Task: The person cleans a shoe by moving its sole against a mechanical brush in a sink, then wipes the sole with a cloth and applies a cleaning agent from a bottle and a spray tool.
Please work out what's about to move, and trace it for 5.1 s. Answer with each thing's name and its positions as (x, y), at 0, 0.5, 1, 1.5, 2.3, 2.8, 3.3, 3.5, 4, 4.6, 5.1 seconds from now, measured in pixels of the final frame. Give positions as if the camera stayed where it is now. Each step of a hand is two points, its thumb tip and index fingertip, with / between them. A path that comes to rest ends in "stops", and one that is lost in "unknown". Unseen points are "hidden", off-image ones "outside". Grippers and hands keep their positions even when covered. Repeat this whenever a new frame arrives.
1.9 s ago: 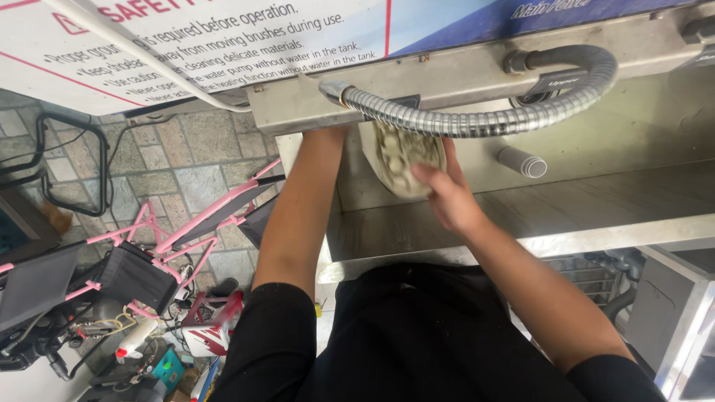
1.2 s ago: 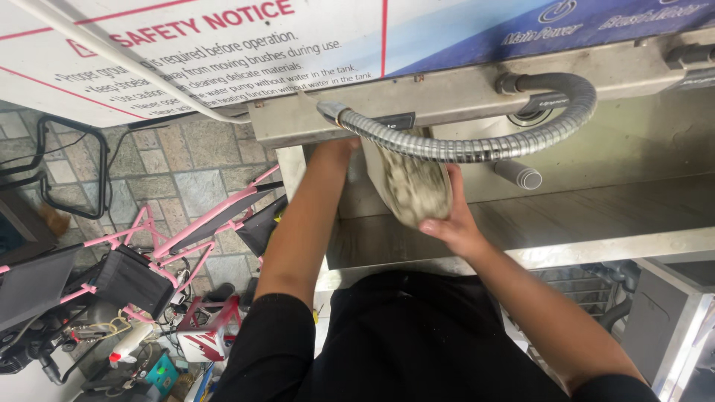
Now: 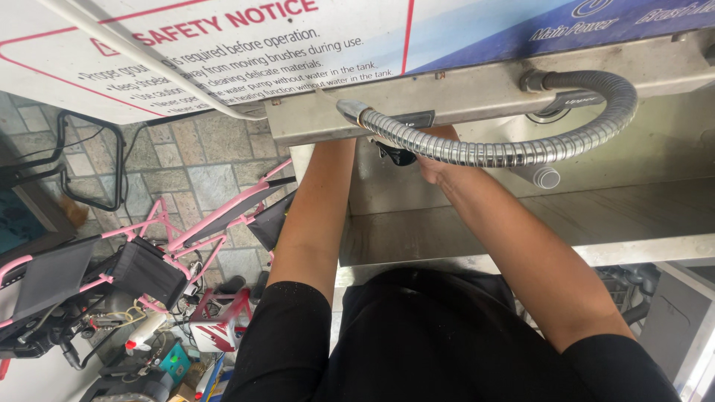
white sneaker with patterned sole: (395, 150) (395, 149) (407, 153) (427, 169) (430, 155) (444, 172) (431, 141) (433, 161) (421, 134) (414, 142) (444, 172)
left hand: (323, 93)/(313, 86) (327, 95)/(314, 87) (326, 89)/(326, 81) (359, 95)/(380, 87) (370, 83)/(384, 75) (374, 109)/(393, 100) (380, 66)/(394, 62) (375, 88)/(387, 80) (363, 62)/(376, 54) (372, 72)/(390, 70) (368, 107)/(391, 96)
right hand: (398, 132)/(403, 132) (398, 123)/(404, 114) (392, 165)/(442, 119) (426, 242)/(463, 184) (427, 226)/(464, 170) (449, 252)/(481, 195) (412, 207)/(457, 157) (427, 233)/(467, 179) (403, 199)/(447, 148) (394, 207)/(441, 158) (449, 255)/(478, 190)

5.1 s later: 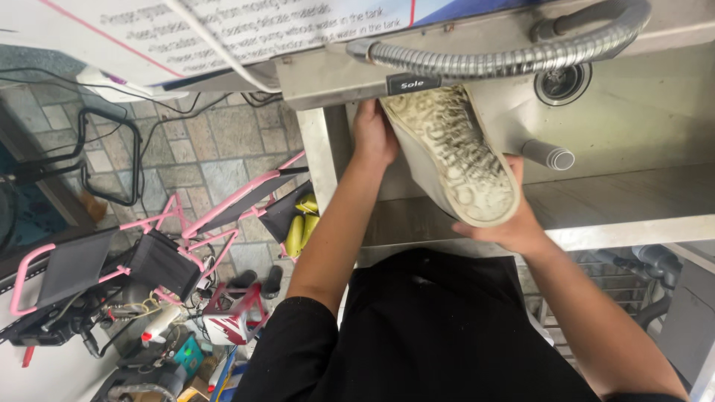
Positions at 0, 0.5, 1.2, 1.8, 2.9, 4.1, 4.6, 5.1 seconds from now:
white sneaker with patterned sole: (450, 148) (485, 207) (542, 222) (483, 240) (368, 311) (378, 238) (384, 240) (393, 239)
left hand: (374, 89)/(397, 77) (409, 191)/(399, 141) (503, 254)/(447, 188) (442, 292)/(393, 248) (320, 346)/(261, 341) (347, 276)/(323, 220) (353, 275)/(333, 223) (360, 271)/(341, 220)
right hand: (457, 228)/(485, 163) (542, 278)/(555, 196) (584, 260)/(611, 178) (536, 241)/(526, 167) (433, 319)/(434, 247) outside unknown

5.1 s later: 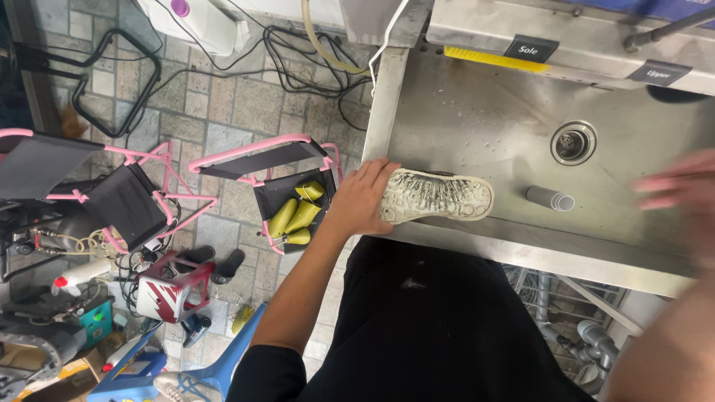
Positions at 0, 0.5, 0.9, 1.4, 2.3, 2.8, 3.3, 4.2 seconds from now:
white sneaker with patterned sole: (433, 195) (422, 199) (421, 197) (422, 197) (429, 194) (413, 189) (399, 196) (392, 143)
left hand: (389, 221)/(395, 163) (390, 224)/(399, 168) (390, 223)/(397, 166) (390, 223)/(396, 166) (385, 223)/(387, 165) (381, 225)/(363, 170) (365, 239)/(348, 177) (371, 194)/(335, 140)
right hand: (677, 195)/(696, 181) (426, 180)/(429, 179) (421, 179)/(423, 178) (419, 175)/(423, 174) outside outside (679, 181)/(696, 160) (497, 303)/(497, 293)

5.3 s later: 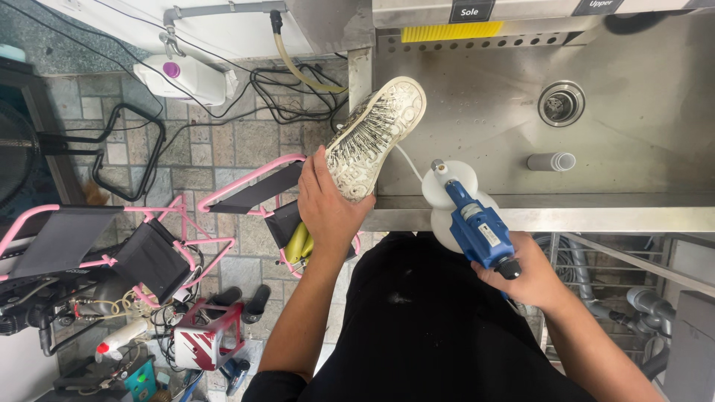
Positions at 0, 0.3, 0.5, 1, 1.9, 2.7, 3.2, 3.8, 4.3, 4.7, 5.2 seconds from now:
blue spray gun with white bottle: (471, 221) (473, 219) (474, 218) (474, 217) (464, 222) (460, 218) (438, 217) (435, 215) (433, 213) stops
left hand: (366, 192)/(320, 146) (368, 194)/(321, 147) (368, 192)/(320, 147) (369, 194)/(320, 147) (369, 189)/(319, 146) (380, 190)/(320, 149) (383, 200)/(324, 152) stops
right hand: (479, 271)/(483, 259) (478, 268)/(484, 262) (477, 268)/(480, 263) (475, 268)/(478, 263) (477, 271)/(475, 259) (466, 265)/(469, 251) (443, 264)/(446, 235) (441, 262)/(450, 239) (439, 259)/(450, 236) (438, 257)/(448, 234) (435, 254)/(447, 234)

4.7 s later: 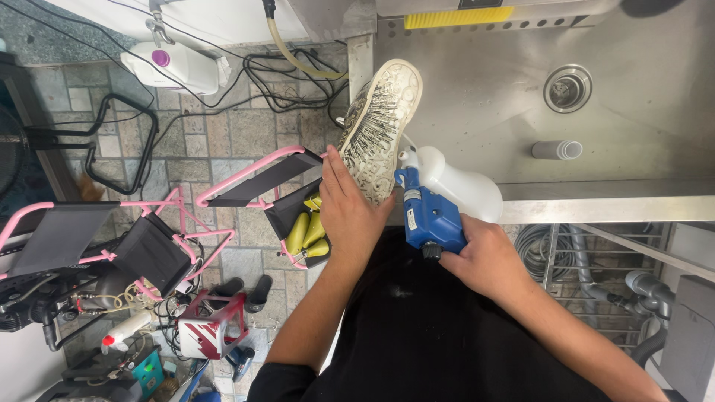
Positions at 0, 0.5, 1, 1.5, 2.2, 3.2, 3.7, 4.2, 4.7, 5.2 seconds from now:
white sneaker with patterned sole: (378, 127) (378, 127) (378, 127) (375, 126) (370, 128) (367, 156) (369, 157) (393, 141) (465, 141) (494, 145)
blue spray gun with white bottle: (438, 207) (438, 203) (438, 202) (439, 203) (461, 206) hidden hidden hidden hidden hidden
left hand: (393, 195)/(327, 147) (392, 195)/(327, 148) (393, 194)/(327, 147) (392, 195)/(325, 148) (389, 191)/(322, 147) (354, 232)/(325, 169) (370, 220)/(309, 166) (380, 209)/(327, 142) (412, 206)/(395, 111) (415, 104)/(431, 75)
right hand: (446, 254)/(455, 230) (442, 251)/(454, 230) (443, 250)/(453, 228) (448, 250)/(452, 225) (470, 253)/(470, 238) unknown

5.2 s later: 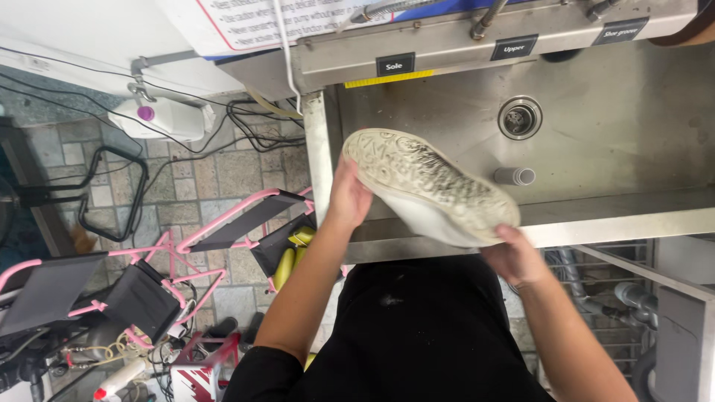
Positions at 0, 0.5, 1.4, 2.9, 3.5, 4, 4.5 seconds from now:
white sneaker with patterned sole: (430, 188) (417, 146) (412, 155) (428, 132) (410, 126) (409, 130) (402, 129)
left hand: (349, 159)/(367, 129) (350, 104)/(384, 92) (354, 108)/(378, 102) (370, 129)/(356, 110) (353, 121)/(339, 104) (351, 117)/(333, 96) (347, 124)/(330, 106)
right hand: (497, 226)/(468, 200) (461, 186)/(449, 153) (448, 179)/(441, 146) (468, 119)/(482, 100) (458, 113)/(459, 100) (449, 125)/(462, 101) (448, 120)/(454, 102)

